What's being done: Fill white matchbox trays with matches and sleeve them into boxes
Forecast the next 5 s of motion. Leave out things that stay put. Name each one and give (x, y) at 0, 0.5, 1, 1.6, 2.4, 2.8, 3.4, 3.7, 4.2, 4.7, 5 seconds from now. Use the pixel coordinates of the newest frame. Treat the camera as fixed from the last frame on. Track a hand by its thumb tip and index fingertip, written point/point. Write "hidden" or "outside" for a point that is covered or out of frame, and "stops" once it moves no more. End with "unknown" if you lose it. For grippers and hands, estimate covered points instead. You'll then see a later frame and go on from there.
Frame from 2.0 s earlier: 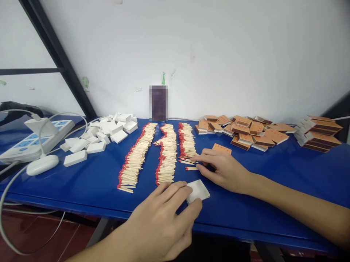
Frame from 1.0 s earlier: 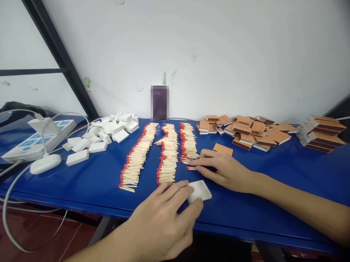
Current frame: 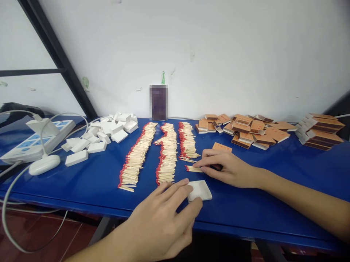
right hand: (201, 168)/(192, 170) (200, 169)/(192, 168) (198, 174)/(192, 173) (198, 169)/(188, 164) (198, 163)/(192, 164) (195, 163)/(194, 167) (197, 161)/(196, 168) (196, 161)/(192, 164) (196, 164)/(190, 167) (198, 157)/(192, 159) (199, 157)/(195, 160)

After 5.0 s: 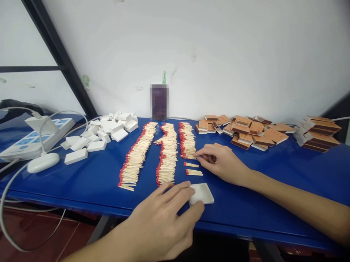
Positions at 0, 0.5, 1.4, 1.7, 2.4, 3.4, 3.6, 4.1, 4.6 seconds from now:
right hand: (199, 157)/(195, 160) (198, 161)/(196, 163) (197, 160)/(198, 163) (199, 161)/(199, 164) (197, 163)/(188, 162) (198, 164)/(188, 163) (198, 164)/(188, 164) (197, 165)/(189, 165) (197, 167)/(191, 167)

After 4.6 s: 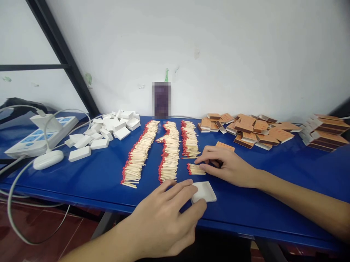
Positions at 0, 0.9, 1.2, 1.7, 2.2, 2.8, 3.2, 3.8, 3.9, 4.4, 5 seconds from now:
small bunch of red-tipped matches: (196, 169) (195, 169) (196, 170) (196, 169) (196, 168) (197, 167) (198, 166) (200, 191) (200, 193) (200, 195) (201, 196)
left hand: (192, 217)/(204, 203) (190, 203)/(190, 184) (189, 203)/(190, 184) (190, 201)/(190, 184) (190, 202)/(190, 185) (190, 201)/(190, 185) stops
right hand: (199, 165)/(193, 166) (194, 170)/(192, 172) (194, 169)/(194, 174) (195, 168)/(195, 174) (197, 169)/(193, 171) (199, 167)/(192, 168) (199, 166)/(192, 168) (203, 190)/(194, 194) (202, 193)/(194, 198) (201, 193)/(194, 198) (203, 193)/(197, 200)

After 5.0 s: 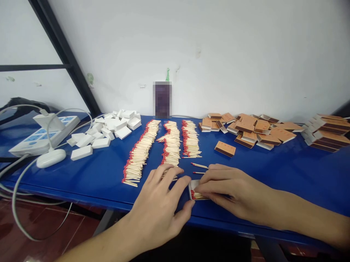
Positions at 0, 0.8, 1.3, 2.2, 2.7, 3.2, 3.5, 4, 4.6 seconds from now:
few red-tipped matches: (200, 168) (200, 168) (199, 169) (203, 173) (203, 173) (203, 182) (199, 191) (199, 192) (202, 193)
right hand: (203, 192)/(197, 199) (204, 170)/(197, 166) (200, 168)/(196, 170) (207, 171)/(207, 177) (207, 172)/(207, 177) (208, 178)/(207, 184) (203, 192)/(199, 195) (205, 192)/(201, 195) (203, 160)/(195, 157)

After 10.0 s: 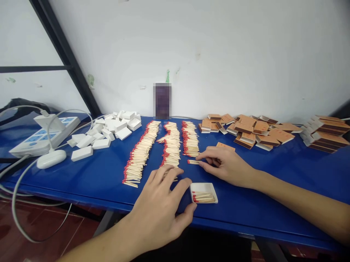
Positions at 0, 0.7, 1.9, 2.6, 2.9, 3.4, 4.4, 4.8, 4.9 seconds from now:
right hand: (200, 163)/(198, 164) (201, 156)/(202, 159) (201, 160)/(201, 163) (199, 166)/(200, 167) (200, 167)/(200, 168) (199, 168)/(201, 170) (199, 157)/(201, 161) stops

